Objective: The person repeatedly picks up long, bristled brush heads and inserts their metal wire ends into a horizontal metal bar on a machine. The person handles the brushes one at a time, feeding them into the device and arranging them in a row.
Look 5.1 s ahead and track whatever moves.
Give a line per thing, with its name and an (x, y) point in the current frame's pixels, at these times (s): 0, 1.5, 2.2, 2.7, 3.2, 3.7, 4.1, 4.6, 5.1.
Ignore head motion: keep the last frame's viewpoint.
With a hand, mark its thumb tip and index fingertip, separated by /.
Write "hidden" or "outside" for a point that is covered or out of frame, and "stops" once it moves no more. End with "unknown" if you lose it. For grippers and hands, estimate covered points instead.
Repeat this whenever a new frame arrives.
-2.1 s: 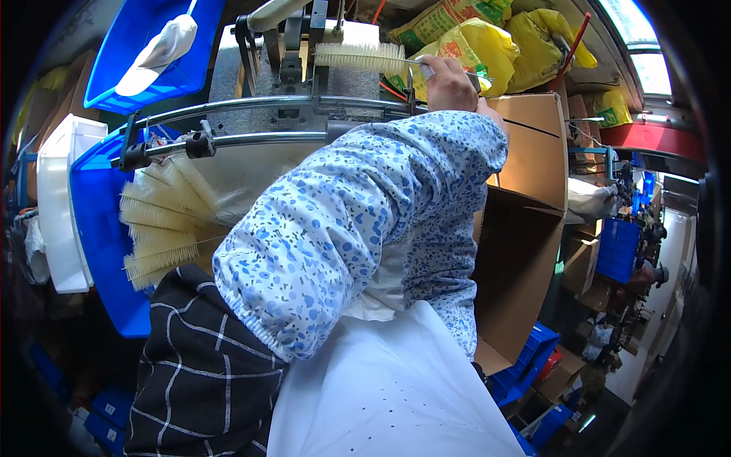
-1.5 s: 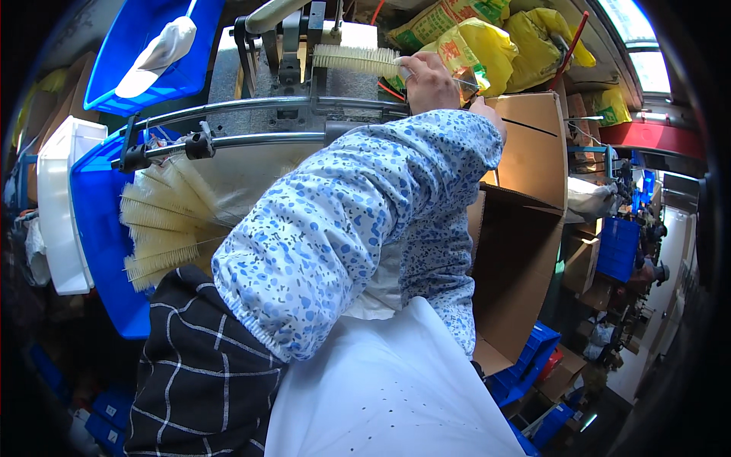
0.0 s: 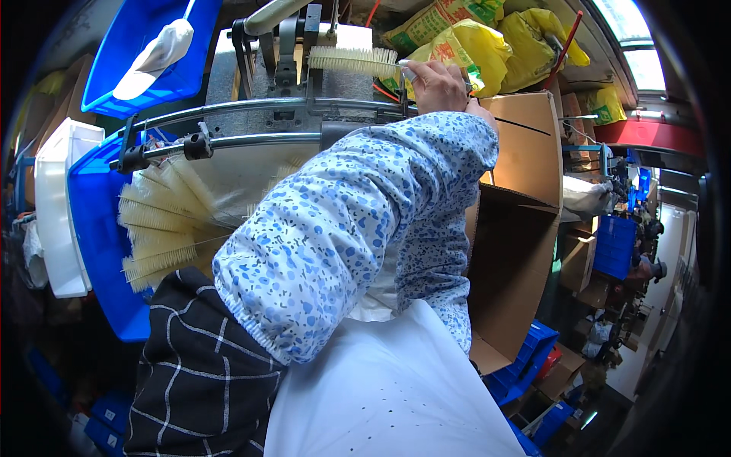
cream bottle brush with wire stem: (368, 62) (368, 61) (346, 52) (343, 47) (342, 49) (376, 57) (402, 65) hidden hidden
cream bottle brush with wire stem: hidden hidden hidden hidden hidden hidden (186, 249) (173, 261) (262, 259)
sliding metal carriage with black sleeve: (355, 131) (356, 129) (337, 127) (327, 121) (335, 121) (368, 129) (393, 136) stops
left hand: (474, 143)/(477, 124) (478, 147)/(480, 120) (481, 148)/(467, 116) (479, 140)/(460, 111) (479, 141)/(461, 114) (458, 160)/(455, 123) (171, 269)/(169, 224) (139, 288)/(143, 271) (228, 278)/(226, 237)
right hand: (408, 74)/(407, 65) (393, 87)/(405, 69) (370, 81)/(383, 61) (363, 74)/(377, 56) (368, 75)/(380, 57) (412, 77)/(413, 66) (450, 83)/(446, 74) (410, 241)/(402, 188) (286, 242)/(273, 216)

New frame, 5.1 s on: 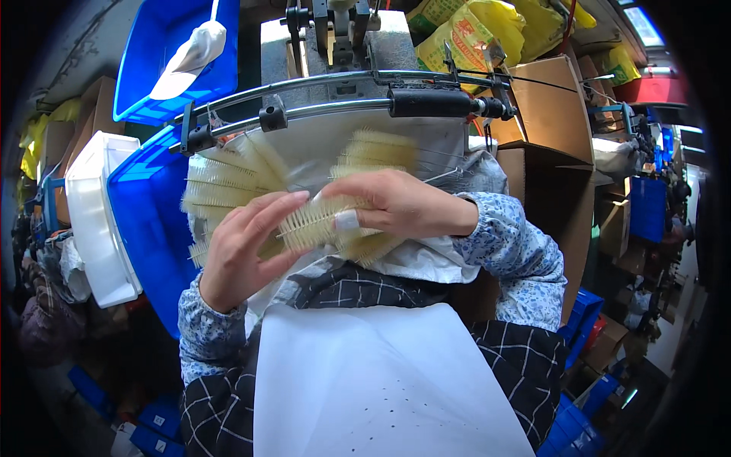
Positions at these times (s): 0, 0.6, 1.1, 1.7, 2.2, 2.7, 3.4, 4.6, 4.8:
cream bottle brush with wire stem: (326, 219) (405, 47) (399, 44) (418, 39) (404, 37) (373, 34) (374, 32) hidden hidden
cream bottle brush with wire stem: hidden (242, 204) (221, 211) (215, 214) (203, 219) (190, 225) (193, 220) (355, 121) (411, 41)
sliding metal carriage with black sleeve: (432, 104) (432, 104) (432, 104) (429, 105) (419, 103) (386, 101) (386, 102) (437, 100) (437, 100)
left hand: (292, 243)/(291, 199) (218, 214)/(209, 193) (190, 230)/(174, 203) (168, 244)/(147, 220) (160, 252)/(135, 224) (142, 264)/(115, 235) (142, 254)/(114, 227) (328, 155)/(317, 106) (270, 179)/(288, 138)
right hand: (347, 201)/(331, 180) (418, 54)/(406, 39) (417, 51)/(402, 38) (432, 55)/(442, 31) (434, 56)/(439, 40) (404, 53)/(410, 36) (407, 52)/(412, 35) (383, 118)/(376, 96) (424, 53)/(417, 39)

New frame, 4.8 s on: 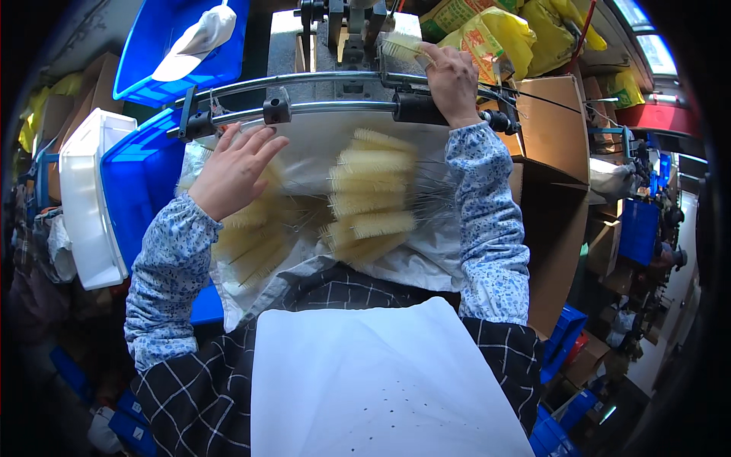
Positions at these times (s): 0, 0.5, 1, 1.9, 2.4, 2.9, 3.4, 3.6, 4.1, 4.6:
cream bottle brush with wire stem: (413, 49) (409, 50) (406, 48) (422, 44) (398, 37) (343, 31) (409, 40) (437, 42) (466, 80) hidden
cream bottle brush with wire stem: hidden (245, 188) (225, 208) (232, 205) (218, 210) (225, 204) (177, 188) (210, 154) (311, 172) (344, 181)
sliding metal carriage with black sleeve: (433, 110) (433, 110) (433, 110) (430, 111) (407, 106) (342, 102) (421, 108) (446, 110) stops
left hand: (262, 175)/(283, 137) (229, 198)/(239, 165) (195, 221)/(185, 202) (198, 220)/(187, 197) (180, 228)/(168, 206) (182, 222)/(169, 198) (119, 220)/(112, 189) (128, 190)/(129, 151) (244, 164)/(251, 116) (326, 204)/(317, 161)
right hand: (426, 63)/(420, 48) (417, 58)/(417, 47) (421, 59)/(413, 44) (448, 67)/(457, 51) (429, 61)/(435, 44) (376, 52)/(385, 35) (442, 62)/(447, 46) (477, 60)/(476, 48) (517, 122)/(512, 111) (372, 174)/(358, 148)

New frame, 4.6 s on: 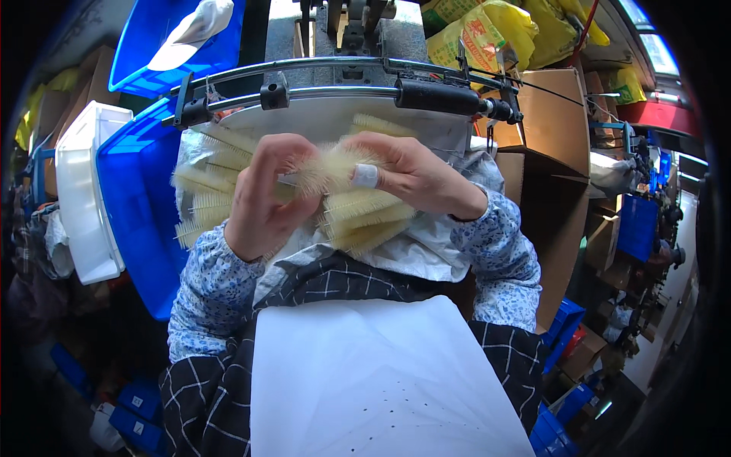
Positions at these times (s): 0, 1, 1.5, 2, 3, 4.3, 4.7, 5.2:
cream bottle brush with wire stem: (333, 169) (409, 36) (411, 32) (413, 29) (366, 23) hidden hidden hidden
cream bottle brush with wire stem: hidden (237, 208) (208, 196) (171, 198) (180, 182) (401, 47) (410, 35) (408, 35)
cream bottle brush with wire stem: hidden hidden hidden hidden hidden hidden (246, 191) (209, 193)
sliding metal carriage with black sleeve: (437, 97) (437, 97) (437, 97) (420, 96) (372, 93) (435, 97) stops
left hand: (316, 192)/(306, 150) (211, 227)/(206, 202) (169, 217)/(156, 192) (106, 228)/(99, 193) (103, 209)/(99, 168) (246, 178)/(244, 143) (222, 200)/(225, 175) (171, 210)/(165, 183)
right hand: (362, 162)/(349, 136) (427, 49)/(418, 33) (428, 41)/(421, 24) (441, 53)/(449, 35) (396, 45)/(404, 29) (412, 67)/(409, 48) (432, 49)/(426, 34) (434, 50)/(423, 33)

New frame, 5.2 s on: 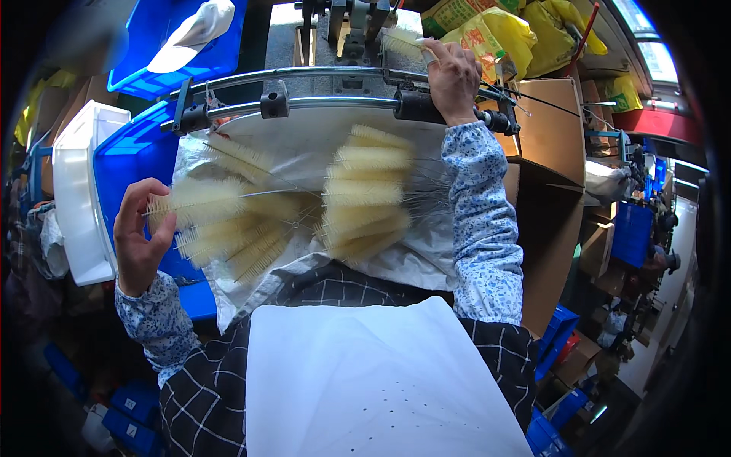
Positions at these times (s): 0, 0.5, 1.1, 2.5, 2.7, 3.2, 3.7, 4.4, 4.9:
cream bottle brush with wire stem: (409, 45) (410, 43) (425, 42) (422, 39) (433, 39) hidden hidden hidden hidden
cream bottle brush with wire stem: (208, 202) (213, 207) (215, 203) (164, 196) (216, 165) (383, 140) (410, 47) (407, 42) (423, 41)
cream bottle brush with wire stem: hidden hidden hidden hidden hidden hidden (260, 207) (233, 197) (179, 197)
left hand: (170, 219)/(163, 191) (177, 227)/(170, 196) (170, 227)/(160, 193) (97, 218)/(86, 186) (120, 175)/(118, 134) (326, 145)/(317, 109) (254, 219)/(259, 190) (206, 202)/(205, 179) (135, 221)/(121, 194)
right hand: (434, 60)/(423, 43) (431, 53)/(418, 36) (450, 66)/(460, 49) (450, 61)/(454, 47) (477, 55)/(478, 46) (440, 152)/(427, 118) (428, 62)/(421, 45) (421, 49)/(408, 37) (448, 65)/(463, 46)

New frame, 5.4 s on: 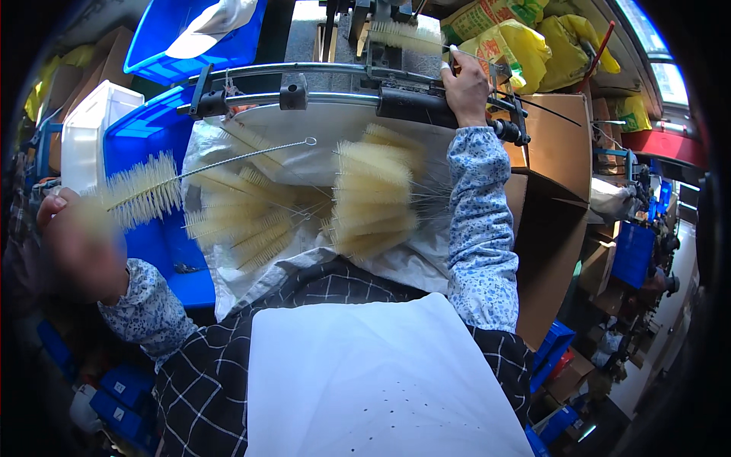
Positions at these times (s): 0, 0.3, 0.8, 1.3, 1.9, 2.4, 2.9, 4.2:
cream bottle brush with wire stem: (416, 39) (383, 29) (388, 33) (442, 47) hidden hidden hidden hidden
cream bottle brush with wire stem: (139, 193) (158, 195) (183, 184) (280, 155) (424, 102) (423, 52) (417, 44) (390, 35)
sliding metal carriage with black sleeve: (418, 107) (384, 97) (387, 102) (446, 114) (443, 114) (443, 114) (443, 114) (391, 104)
left hand: (69, 233)/(58, 197) (79, 227)/(68, 185) (104, 208)/(95, 162) (199, 146)/(207, 100) (401, 140)/(397, 96) (408, 190)/(393, 147) (357, 209)/(359, 156) (259, 257)/(257, 239)
right hand: (443, 64)/(451, 49) (413, 54)/(421, 38) (417, 57)/(425, 43) (490, 64)/(490, 55) (433, 117)/(424, 101) (436, 64)/(430, 50) (437, 54)/(423, 39) (418, 57)/(427, 44)

